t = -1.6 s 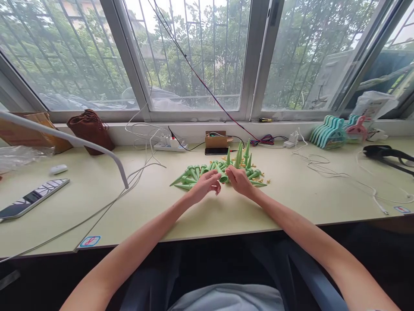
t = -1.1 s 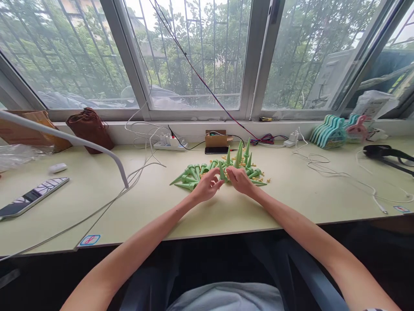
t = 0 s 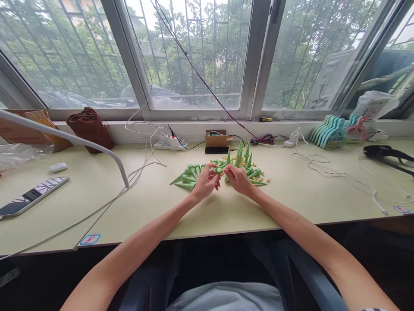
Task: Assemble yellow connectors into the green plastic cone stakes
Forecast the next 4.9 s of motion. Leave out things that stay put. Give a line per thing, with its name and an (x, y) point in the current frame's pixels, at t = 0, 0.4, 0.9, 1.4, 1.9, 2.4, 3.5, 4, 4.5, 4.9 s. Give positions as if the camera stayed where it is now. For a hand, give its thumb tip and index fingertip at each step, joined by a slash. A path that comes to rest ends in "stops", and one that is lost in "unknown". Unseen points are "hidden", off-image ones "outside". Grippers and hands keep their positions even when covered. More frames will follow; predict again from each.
green plastic cone stake: (218, 170) (219, 173) (222, 179) (221, 174) (219, 174) (218, 174) (220, 173) (222, 168) (220, 174) (223, 178)
left hand: (222, 174)/(218, 169) (220, 168)/(219, 171) (224, 176)/(220, 170) (216, 167)/(216, 170) (213, 163)/(220, 187) (215, 165)/(221, 189) (226, 181)/(225, 181) (224, 173)/(220, 170) (220, 170)/(220, 174) (226, 178)/(218, 174)

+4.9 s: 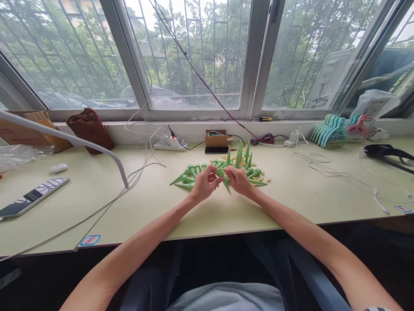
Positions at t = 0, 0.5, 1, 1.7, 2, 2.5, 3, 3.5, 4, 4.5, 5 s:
green plastic cone stake: (223, 178) (220, 174) (222, 166) (219, 175) (222, 177) (218, 168) (223, 172) (223, 168) (222, 173) (226, 180) (222, 175)
left hand: (226, 178)/(218, 174) (226, 177)/(218, 167) (221, 170)/(219, 179) (218, 168)/(227, 184) (220, 171)/(226, 181) (223, 175)/(215, 181) (222, 178)/(222, 179) (223, 174)/(220, 180) (221, 169)/(225, 184) (225, 176)/(221, 185) (224, 178)/(223, 178)

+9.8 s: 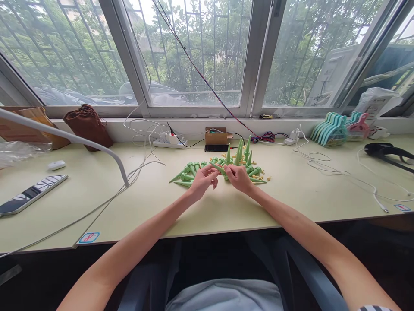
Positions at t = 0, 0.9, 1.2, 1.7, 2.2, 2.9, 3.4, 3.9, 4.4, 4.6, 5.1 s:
small yellow connector: hidden (269, 179) (269, 179) (269, 179) (269, 179) (269, 179) (269, 179) (277, 188) (295, 197) (303, 204) (303, 204)
left hand: (222, 172)/(222, 170) (222, 171)/(219, 181) (222, 171)/(219, 183) (222, 170)/(218, 182) (222, 169)/(217, 183) (223, 174)/(213, 183) stops
right hand: (224, 166)/(233, 177) (216, 183)/(224, 186) (216, 183)/(224, 186) (215, 183)/(225, 186) (213, 184)/(227, 186) (220, 175)/(232, 181) (227, 167)/(232, 174) (224, 174)/(219, 173) (226, 177)/(222, 177) stops

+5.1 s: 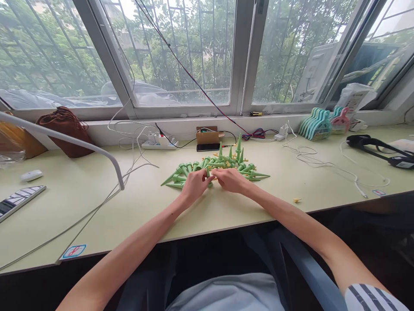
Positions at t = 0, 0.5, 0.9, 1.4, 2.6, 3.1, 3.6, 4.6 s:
green plastic cone stake: (208, 174) (208, 174) (208, 174) (211, 175) (215, 178) (211, 176) stops
small yellow connector: hidden hidden hidden hidden hidden (218, 181) (219, 181) (220, 173)
left hand: (213, 176)/(205, 183) (215, 176)/(206, 183) (215, 176)/(206, 183) (217, 178)/(208, 186) (221, 182)/(211, 187) (216, 179)/(209, 185) stops
right hand: (219, 178)/(214, 180) (280, 184)/(280, 189) (277, 183)/(283, 191) (263, 175)/(272, 185) (223, 161)/(230, 172) (223, 186)/(226, 186) (224, 186)/(225, 187) (222, 174)/(223, 176)

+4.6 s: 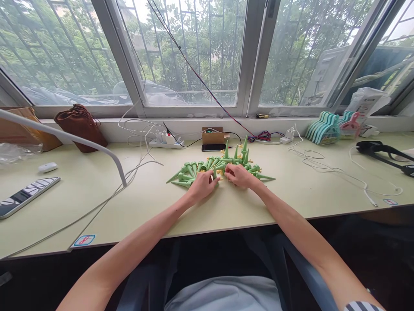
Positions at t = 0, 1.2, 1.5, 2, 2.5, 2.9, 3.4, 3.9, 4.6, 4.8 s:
left hand: (219, 178)/(212, 184) (219, 174)/(219, 179) (217, 173)/(217, 178) (214, 168)/(208, 165) (219, 178)/(214, 180) (222, 182)/(218, 184) (218, 174)/(217, 177) stops

